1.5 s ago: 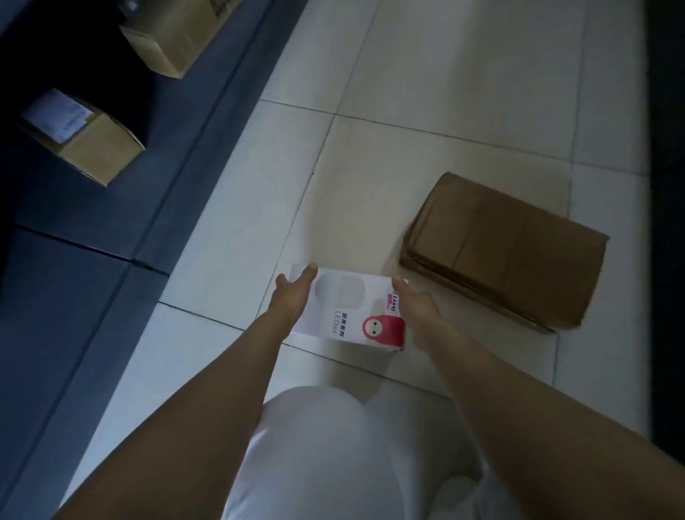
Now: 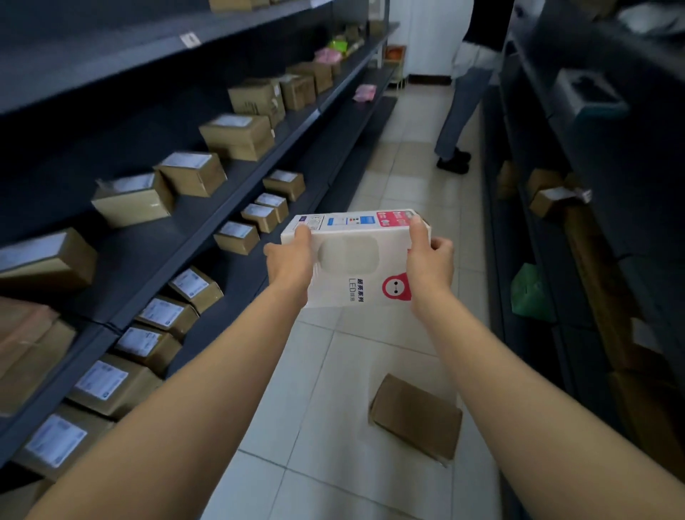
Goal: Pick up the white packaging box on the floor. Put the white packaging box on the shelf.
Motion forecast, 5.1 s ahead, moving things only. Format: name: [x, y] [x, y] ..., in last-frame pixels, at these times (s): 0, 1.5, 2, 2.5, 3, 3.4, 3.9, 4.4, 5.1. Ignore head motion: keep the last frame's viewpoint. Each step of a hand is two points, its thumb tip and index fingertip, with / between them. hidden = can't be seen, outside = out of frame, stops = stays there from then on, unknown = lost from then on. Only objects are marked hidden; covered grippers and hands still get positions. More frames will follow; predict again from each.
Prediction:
white and pink packaging box: [356, 259] [331, 174] [331, 180] [328, 191] [320, 202] [318, 176] [317, 196] [347, 184] [306, 178]
left hand: [305, 226]/[286, 243] [255, 150]/[266, 140] [252, 162]/[257, 143] [244, 128]/[231, 126] [231, 134]/[233, 124] [239, 162]/[232, 125] [243, 155]/[209, 128] [286, 163]/[265, 177] [263, 132]/[247, 154]
right hand: [415, 213]/[416, 238] [399, 147]/[415, 159] [397, 161]/[411, 163] [402, 152]/[409, 176] [410, 169]/[399, 178] [397, 173]/[403, 164] [400, 154]/[389, 162] [419, 138]/[440, 127] [333, 140]/[351, 133]

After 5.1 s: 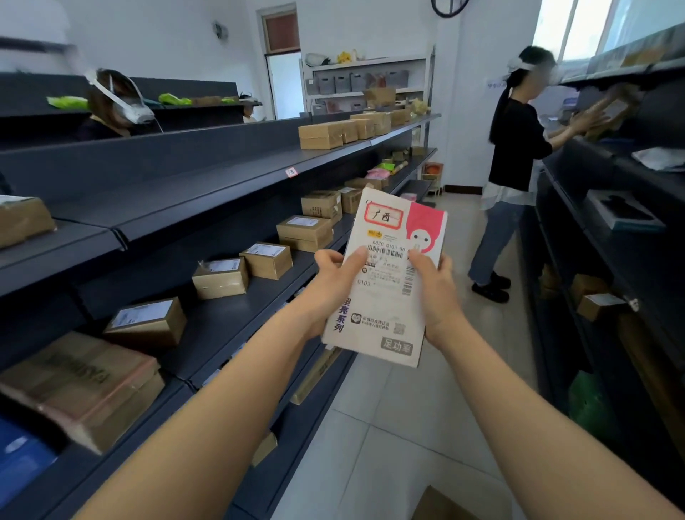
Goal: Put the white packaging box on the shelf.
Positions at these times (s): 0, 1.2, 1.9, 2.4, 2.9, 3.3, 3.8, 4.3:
white and pink packaging box: [385, 278] [435, 246] [493, 215] [406, 155] [318, 103] [277, 105] [256, 135] [255, 150]
left hand: [363, 248]/[345, 259] [410, 226]/[412, 235] [473, 201]/[474, 209] [388, 147]/[391, 150] [302, 102]/[302, 104] [270, 97]/[266, 97] [255, 113]/[251, 114] [256, 117]/[259, 125]
right hand: [407, 254]/[418, 249] [459, 243]/[462, 225] [524, 207]/[524, 201] [429, 150]/[418, 144] [341, 99]/[336, 102] [302, 91]/[294, 92] [276, 109]/[272, 112] [272, 117]/[268, 120]

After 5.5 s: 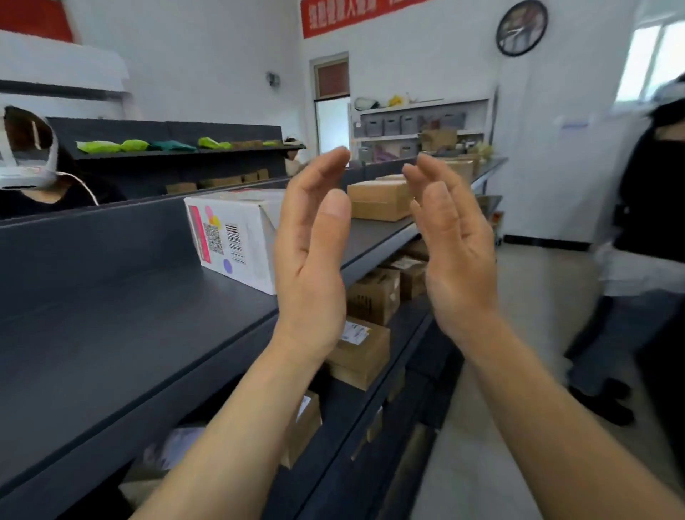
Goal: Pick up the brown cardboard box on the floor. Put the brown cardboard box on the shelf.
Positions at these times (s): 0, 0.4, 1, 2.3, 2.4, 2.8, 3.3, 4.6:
left hand: [338, 194]/[345, 156] [628, 311]/[627, 231] unknown
right hand: [426, 186]/[414, 158] outside unknown

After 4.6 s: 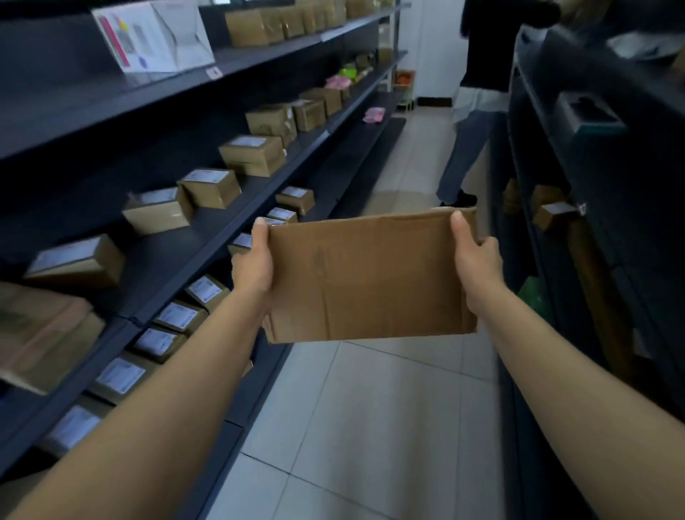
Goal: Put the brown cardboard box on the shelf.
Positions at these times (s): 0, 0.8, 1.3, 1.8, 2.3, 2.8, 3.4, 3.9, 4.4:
brown cardboard box: [368, 276] [284, 272] [277, 260] [282, 263] [289, 232] [290, 191] [261, 191] [237, 283] [239, 237]
left hand: [260, 212]/[254, 249] [186, 271]/[190, 262] [174, 232]/[168, 247] [182, 253]/[181, 250] [202, 228]/[190, 240] [217, 215]/[177, 214] [208, 216]/[163, 242] [197, 251]/[189, 274] [171, 202]/[172, 231]
right hand: [460, 210]/[482, 234] [393, 203]/[393, 216] [370, 184]/[389, 201] [365, 165]/[401, 195] [388, 149]/[423, 165] [366, 121]/[446, 129] [271, 164]/[354, 148] [283, 209]/[298, 229] [297, 210]/[295, 204]

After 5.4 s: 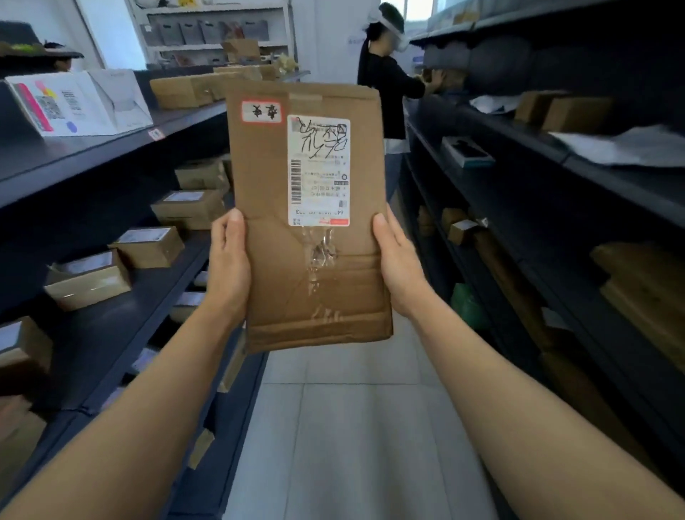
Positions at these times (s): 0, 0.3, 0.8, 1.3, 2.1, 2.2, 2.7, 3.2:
brown cardboard box: [312, 217] [383, 209] [415, 186] [397, 169] [466, 186] [475, 189] [508, 195] [514, 201]
left hand: [230, 211]/[245, 214] [319, 195]/[328, 199] [370, 172]/[377, 178] [365, 154]/[372, 161] [449, 162]/[454, 177] [460, 165]/[464, 179] [506, 169]/[504, 180] [524, 175]/[523, 187]
right hand: [376, 217]/[377, 199] [448, 208]/[433, 202] [464, 186]/[456, 178] [431, 173]/[432, 169] [496, 187]/[494, 190] [504, 190]/[503, 195] [534, 189]/[541, 202] [545, 191]/[550, 203]

